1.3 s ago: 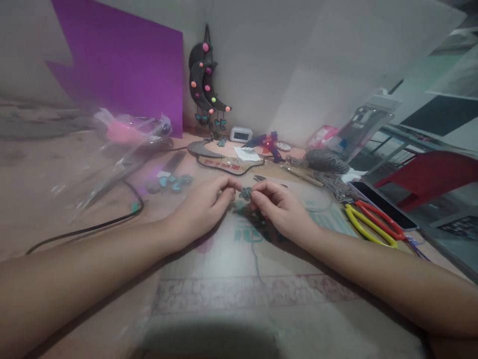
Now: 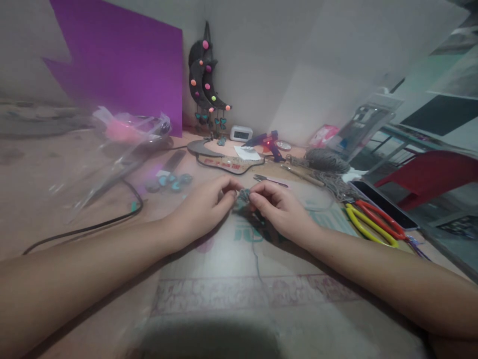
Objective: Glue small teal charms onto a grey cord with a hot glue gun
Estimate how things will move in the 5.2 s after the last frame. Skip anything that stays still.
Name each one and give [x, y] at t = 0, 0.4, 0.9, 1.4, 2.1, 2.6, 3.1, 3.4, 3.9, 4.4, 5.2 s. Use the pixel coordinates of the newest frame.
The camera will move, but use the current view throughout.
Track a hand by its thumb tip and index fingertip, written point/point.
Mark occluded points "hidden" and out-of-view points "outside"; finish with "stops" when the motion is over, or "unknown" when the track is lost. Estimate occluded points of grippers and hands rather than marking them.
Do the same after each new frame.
left hand: [234, 193]/[244, 192] [236, 195]/[244, 192] [236, 200]/[243, 198] [234, 194]/[240, 196] [237, 197]/[243, 201] [232, 198]/[239, 203] [232, 200]/[236, 202] [231, 197]/[239, 197] [232, 198]/[240, 191] [228, 199]/[236, 197] [244, 196]/[240, 202]

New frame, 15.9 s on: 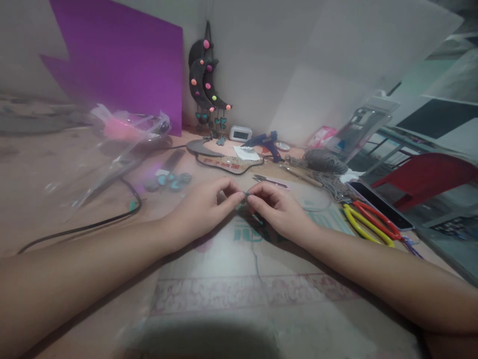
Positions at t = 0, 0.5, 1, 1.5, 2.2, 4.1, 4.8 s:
teal charm on grey cord: [246, 195] [246, 194] [243, 186] [246, 189] [246, 190] hidden [241, 184]
small thread snips: [268, 181] [268, 181] [268, 181] [270, 179] [280, 164] [261, 191] [272, 179]
left hand: [243, 195]/[239, 202] [243, 196]/[239, 202] [239, 186]/[236, 191] [242, 189]/[238, 196] [242, 189]/[238, 196] unknown
right hand: [247, 198]/[247, 203] [248, 195]/[247, 199] [272, 179]/[264, 175] [270, 180]/[264, 176] [277, 172]/[269, 162] [261, 198]/[255, 185] [266, 184]/[259, 172]

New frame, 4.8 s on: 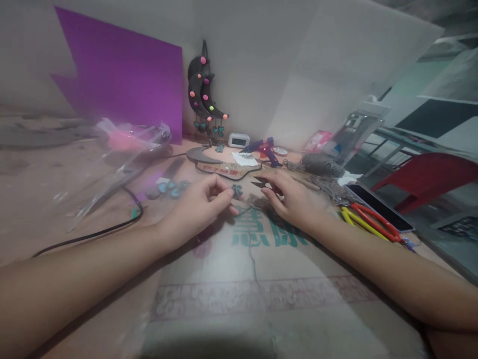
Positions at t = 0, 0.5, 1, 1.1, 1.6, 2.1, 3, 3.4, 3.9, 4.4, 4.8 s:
teal charm on grey cord: [238, 190] [239, 190] [240, 190] [240, 191] [239, 190] [240, 191] [244, 198] stops
small thread snips: [266, 185] [265, 189] [257, 196] stops
left hand: [236, 189]/[228, 198] [238, 190]/[233, 198] [240, 190]/[233, 198] [240, 191]/[233, 199] [238, 189]/[232, 197] [239, 191]/[234, 198] [240, 199]/[235, 205] stops
right hand: [263, 189]/[256, 178] [262, 196]/[254, 182] [258, 203]/[251, 190] [258, 203]/[250, 191] [259, 202]/[251, 189] [257, 204]/[251, 192] [256, 210]/[251, 191] [256, 208]/[252, 189] [257, 204]/[252, 185] [256, 207]/[252, 190] [256, 207]/[251, 190]

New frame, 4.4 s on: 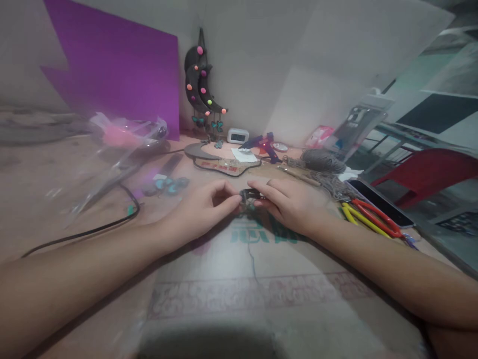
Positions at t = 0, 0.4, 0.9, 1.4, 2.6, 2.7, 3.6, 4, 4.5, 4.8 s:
small thread snips: [257, 194] [256, 195] [256, 195] [257, 196] [267, 177] [266, 173] [260, 181] stops
right hand: [255, 203]/[251, 186] [256, 203]/[250, 186] [256, 203]/[249, 187] [256, 204]/[250, 187] [264, 185]/[256, 170] [264, 179]/[257, 167] [250, 196]/[249, 201] [248, 202]/[246, 206] stops

